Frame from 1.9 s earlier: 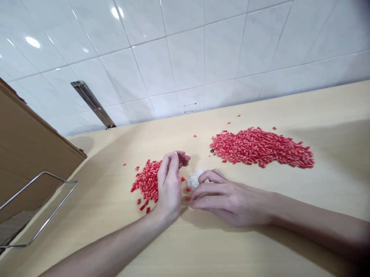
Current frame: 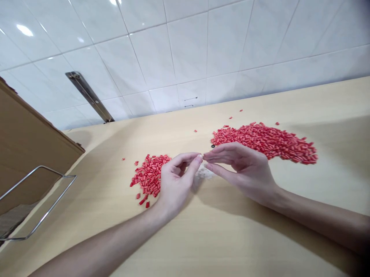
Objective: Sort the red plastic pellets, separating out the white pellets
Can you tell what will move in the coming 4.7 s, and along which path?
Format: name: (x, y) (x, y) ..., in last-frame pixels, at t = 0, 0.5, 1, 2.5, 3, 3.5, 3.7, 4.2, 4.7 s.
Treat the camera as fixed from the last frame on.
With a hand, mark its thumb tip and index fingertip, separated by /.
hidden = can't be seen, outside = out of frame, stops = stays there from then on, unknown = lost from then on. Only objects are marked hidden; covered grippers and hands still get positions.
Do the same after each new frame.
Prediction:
small red plastic pellet: (202, 156) (196, 156) (191, 155) (203, 160) (206, 162) (206, 161) (206, 163) stops
left hand: (202, 159)/(203, 156) (194, 155)/(193, 148) (198, 157)/(194, 152) (205, 161)/(204, 157) (207, 163)/(207, 161) (207, 163)/(208, 161) (209, 165)/(209, 162) (208, 164)/(207, 162) (210, 166)/(211, 164)
right hand: (210, 168)/(211, 155) (209, 170)/(203, 172) (209, 164)/(211, 160) (210, 163)/(210, 157) (209, 165)/(210, 160) (211, 166)/(211, 158) (211, 166)/(212, 160) stops

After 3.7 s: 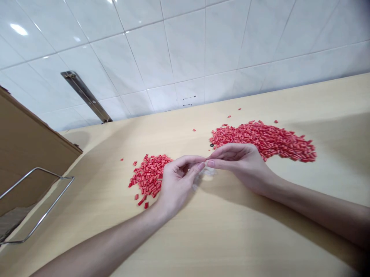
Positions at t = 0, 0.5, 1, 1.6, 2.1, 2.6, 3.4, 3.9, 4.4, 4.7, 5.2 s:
right hand: (210, 165)/(211, 158) (211, 165)/(210, 157) (212, 165)/(212, 159) (212, 166)/(214, 159) (211, 166)/(217, 159) (211, 169)/(221, 160) (210, 166)/(215, 158) (210, 164)/(214, 157) (211, 161)/(216, 155) stops

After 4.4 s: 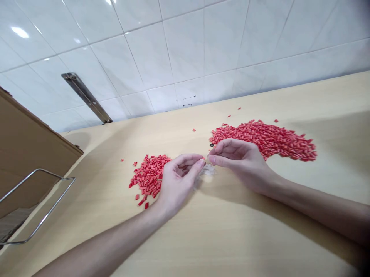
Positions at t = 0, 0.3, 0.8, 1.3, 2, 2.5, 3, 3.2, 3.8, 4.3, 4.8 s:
left hand: (208, 162)/(204, 159) (208, 162)/(204, 159) (208, 163)/(204, 159) (208, 162)/(205, 159) (207, 163)/(205, 161) (209, 164)/(206, 164) (209, 164)/(205, 167) (210, 164)/(204, 168) (208, 162)/(203, 160) (195, 155)/(189, 151) (181, 151)/(180, 149)
right hand: (211, 160)/(216, 155) (211, 162)/(218, 155) (211, 161)/(216, 154) (211, 165)/(218, 156) (210, 166)/(219, 157) (211, 165)/(219, 157) (212, 165)/(220, 158) (212, 166)/(220, 158) (211, 162)/(217, 156) (220, 143)/(227, 141) (201, 202)/(194, 199)

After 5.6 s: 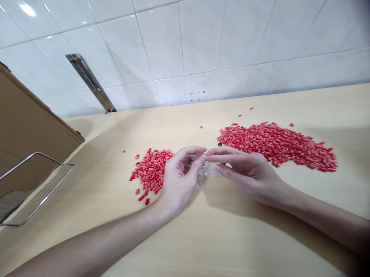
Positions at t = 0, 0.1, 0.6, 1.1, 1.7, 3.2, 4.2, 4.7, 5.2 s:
small red plastic pellet: (193, 175) (193, 174) (194, 169) hidden hidden (194, 171) (204, 159) (199, 160) hidden
left hand: (206, 156)/(206, 151) (200, 154)/(201, 148) (189, 148)/(192, 145) (193, 150)/(194, 145) (208, 159)/(209, 152) (195, 151)/(196, 146) (211, 161)/(211, 154) (201, 150)/(200, 148) (201, 151)/(201, 148)
right hand: (218, 167)/(205, 162) (218, 166)/(206, 162) (205, 198)/(192, 186) (215, 173)/(196, 171) (221, 165)/(206, 159) (207, 191)/(195, 188) (226, 162)/(208, 159) (210, 180)/(201, 171) (216, 172)/(210, 174)

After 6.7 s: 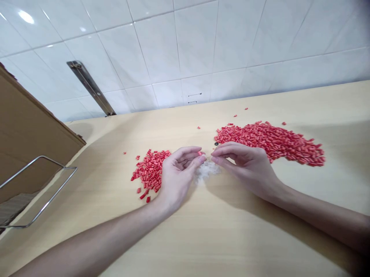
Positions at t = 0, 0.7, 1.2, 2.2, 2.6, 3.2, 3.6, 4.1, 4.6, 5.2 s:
small red plastic pellet: (200, 153) (204, 156) (207, 157) (208, 155) (208, 157) (209, 157) (210, 157) (209, 157) hidden hidden
left hand: (208, 158)/(202, 149) (212, 161)/(207, 153) (212, 162)/(209, 153) (212, 160)/(209, 154) (213, 161)/(210, 156) (213, 161)/(210, 157) (213, 161)/(211, 158) (214, 162)/(211, 157) (209, 159)/(199, 148) (183, 147)/(184, 143)
right hand: (214, 159)/(213, 157) (216, 162)/(215, 157) (215, 163)/(214, 157) (216, 157)/(218, 149) (216, 156)/(219, 150) (216, 157)/(222, 153) (216, 159)/(225, 157) (216, 160)/(220, 155) (217, 153)/(219, 149) (211, 166)/(204, 155)

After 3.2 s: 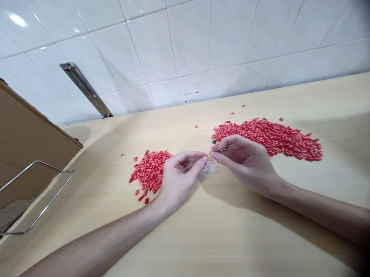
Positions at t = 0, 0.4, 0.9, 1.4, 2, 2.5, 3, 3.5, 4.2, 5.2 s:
small red plastic pellet: hidden hidden hidden hidden (183, 172) (183, 172) (183, 172) (183, 173) hidden (191, 178)
left hand: (211, 160)/(208, 156) (211, 160)/(209, 157) (212, 160)/(209, 156) (207, 158)/(196, 147) (180, 146)/(181, 143) (179, 146)/(181, 143) (179, 146)/(182, 143) (180, 146)/(183, 144) (179, 146)/(182, 144) (182, 147)/(184, 145)
right hand: (214, 156)/(219, 152) (214, 157)/(222, 155) (213, 159)/(217, 154) (214, 152)/(217, 148) (209, 165)/(202, 154) (201, 202)/(184, 180) (202, 194)/(190, 179) (201, 207)/(180, 180) (202, 213)/(178, 185) (203, 197)/(190, 190)

